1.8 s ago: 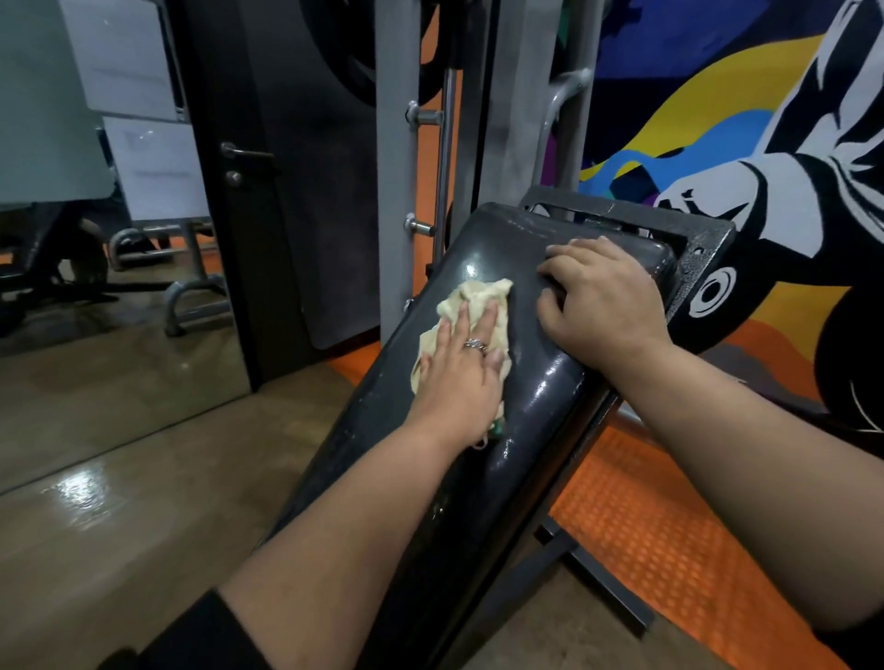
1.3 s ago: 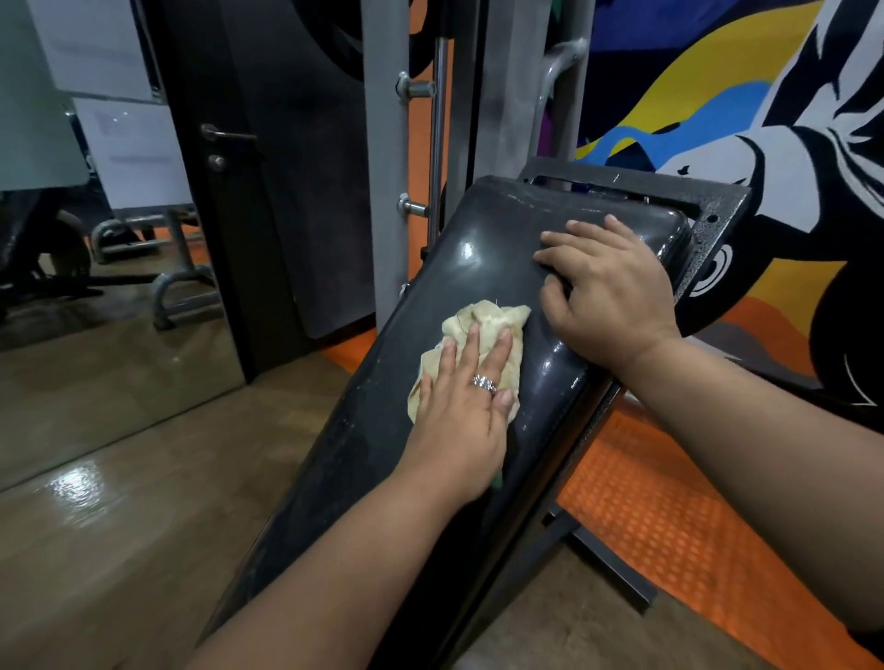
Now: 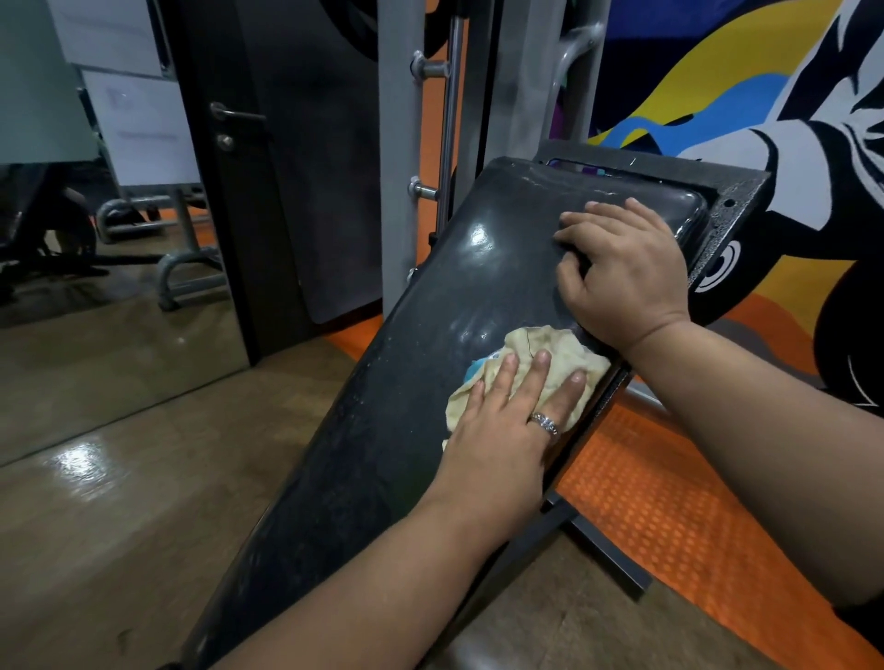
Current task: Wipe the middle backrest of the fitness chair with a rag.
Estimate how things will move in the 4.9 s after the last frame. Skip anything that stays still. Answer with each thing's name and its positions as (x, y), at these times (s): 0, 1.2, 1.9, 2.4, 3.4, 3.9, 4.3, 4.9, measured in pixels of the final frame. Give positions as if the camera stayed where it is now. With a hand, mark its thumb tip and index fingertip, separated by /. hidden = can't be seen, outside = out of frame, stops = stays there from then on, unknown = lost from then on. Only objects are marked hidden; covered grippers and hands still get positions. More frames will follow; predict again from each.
pale yellow rag: (528, 373) (508, 331) (445, 296) (422, 306) (421, 301) (408, 309) (403, 296) (393, 308)
left hand: (537, 423)/(578, 355) (493, 344)/(506, 311) (427, 313)/(438, 285) (415, 322)/(413, 294) (402, 317)/(406, 295) (394, 327)/(392, 322) (386, 306)/(402, 293) (371, 327)/(374, 316)
right hand: (570, 247)/(560, 238) (572, 247)/(563, 239) (572, 248)/(564, 241) (568, 246)/(562, 241) (510, 324)/(506, 315) stops

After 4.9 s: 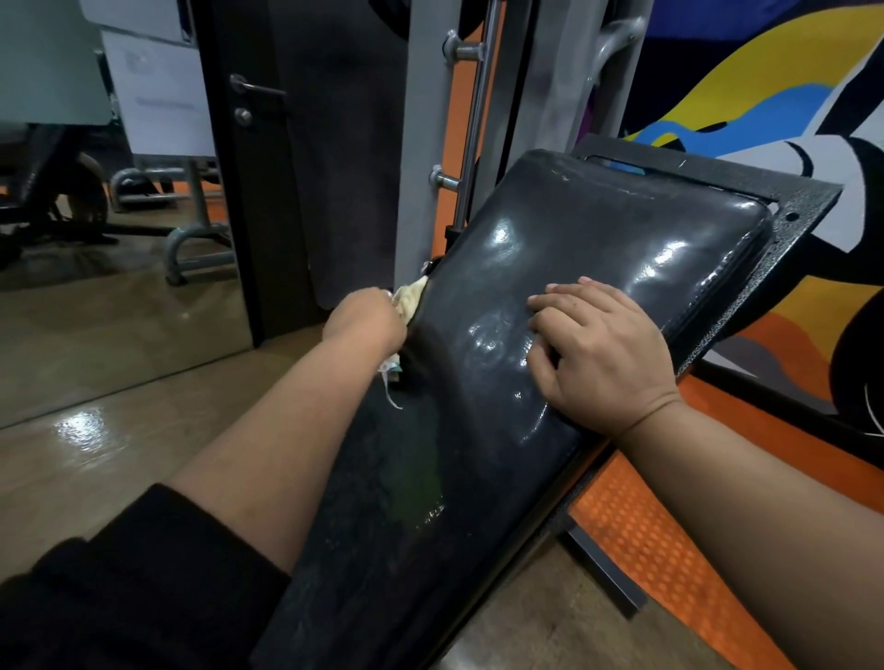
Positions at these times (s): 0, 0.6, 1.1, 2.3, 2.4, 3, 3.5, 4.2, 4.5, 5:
pale yellow rag: (407, 304) (405, 312) (414, 313) (457, 355) (464, 366) (485, 398) (511, 430) (433, 425) (486, 467) (463, 447)
left hand: (383, 323)/(386, 310) (397, 326)/(399, 311) (403, 330)/(412, 308) (450, 383)/(463, 345) (454, 400)/(465, 366) (474, 428)/(487, 401) (507, 463)/(533, 401) (432, 447)/(440, 394) (490, 528)/(500, 454) (463, 482)/(472, 422)

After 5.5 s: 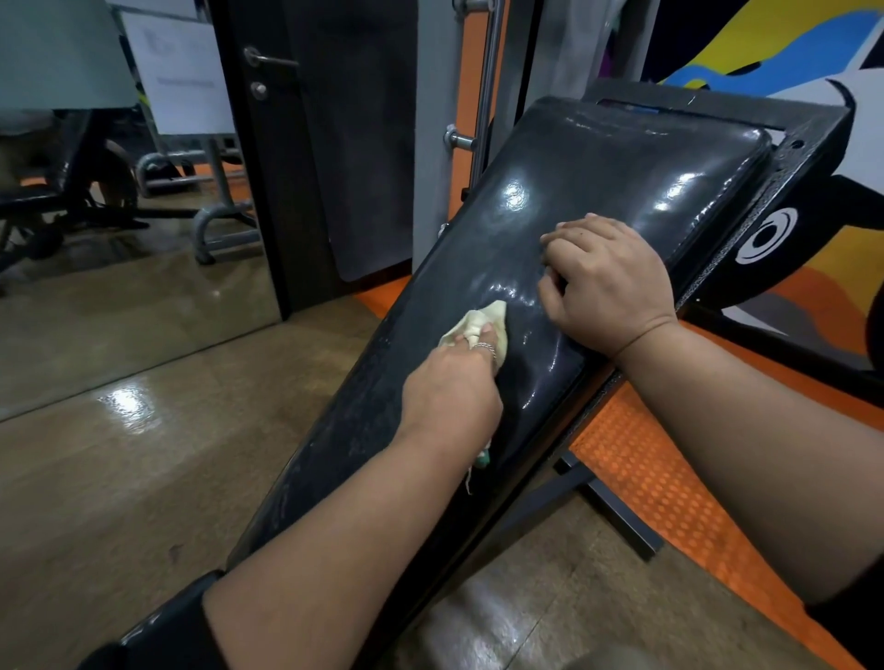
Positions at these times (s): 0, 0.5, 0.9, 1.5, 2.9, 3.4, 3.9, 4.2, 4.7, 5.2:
pale yellow rag: (482, 334) (463, 335) (434, 332) (409, 301) (405, 331) (421, 354) (444, 359) (425, 371) (477, 428) (476, 431)
left hand: (481, 356)/(487, 310) (474, 350)/(476, 313) (439, 337)/(438, 326) (402, 311)/(401, 312) (398, 349)/(398, 330) (425, 366)/(435, 329) (447, 372)/(454, 334) (426, 380)/(431, 354) (466, 495)/(491, 438) (460, 465)/(493, 405)

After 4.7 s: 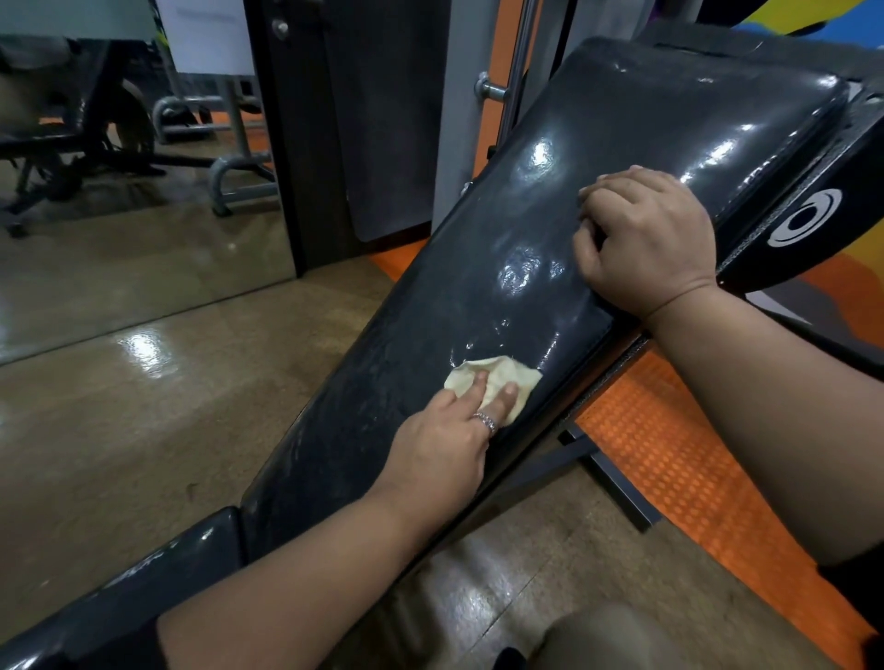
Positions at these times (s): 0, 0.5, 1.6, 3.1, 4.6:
pale yellow rag: (495, 384) (495, 386) (480, 386) (415, 285) (441, 305)
left hand: (479, 448)/(508, 395) (476, 418)/(513, 361) (477, 426)/(499, 373) (413, 289)/(415, 277) (448, 315)/(452, 291)
right hand: (590, 215)/(592, 215) (588, 222)/(595, 222) (516, 315)/(513, 303) stops

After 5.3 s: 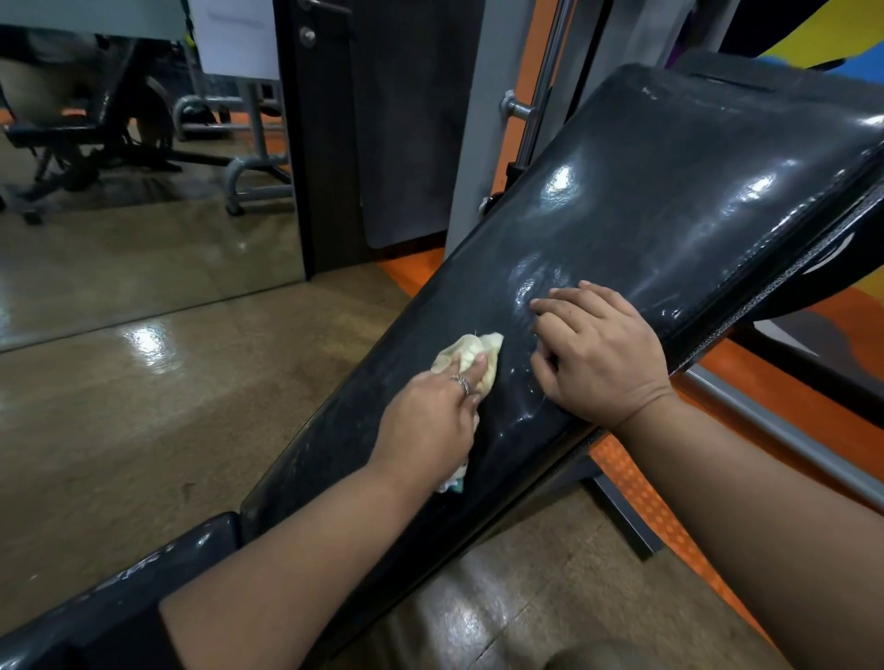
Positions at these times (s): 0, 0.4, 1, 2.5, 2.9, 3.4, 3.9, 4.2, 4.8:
pale yellow rag: (470, 365) (491, 385) (469, 393) (448, 368) (406, 335) (399, 325) (389, 336) (389, 366) (388, 386)
left hand: (475, 378)/(486, 333) (488, 428)/(508, 377) (468, 420)/(489, 365) (456, 371)/(456, 351) (402, 335)/(397, 339) (396, 318)/(392, 319) (386, 329)/(385, 322) (388, 369)/(393, 349) (389, 390)/(394, 368)

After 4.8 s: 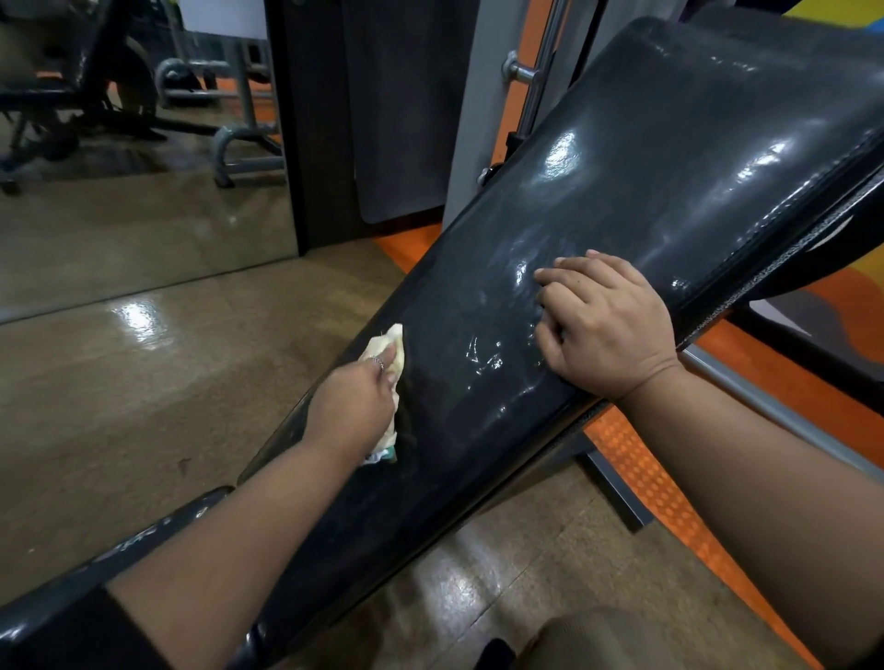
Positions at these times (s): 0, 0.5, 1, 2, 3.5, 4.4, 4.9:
pale yellow rag: (387, 359) (416, 382) (452, 397) (451, 455) (560, 305) (671, 259) (571, 341)
left hand: (388, 362)/(393, 341) (421, 392)/(430, 364) (460, 414)/(470, 371) (435, 506)/(465, 466) (553, 340)/(583, 277) (612, 298)/(706, 249) (519, 375)/(591, 345)
right hand: (547, 301)/(544, 295) (548, 301)/(546, 293) (549, 302)/(551, 292) (550, 303)/(549, 295) (602, 382)/(589, 377) (590, 440)/(567, 381) (673, 389)/(648, 385)

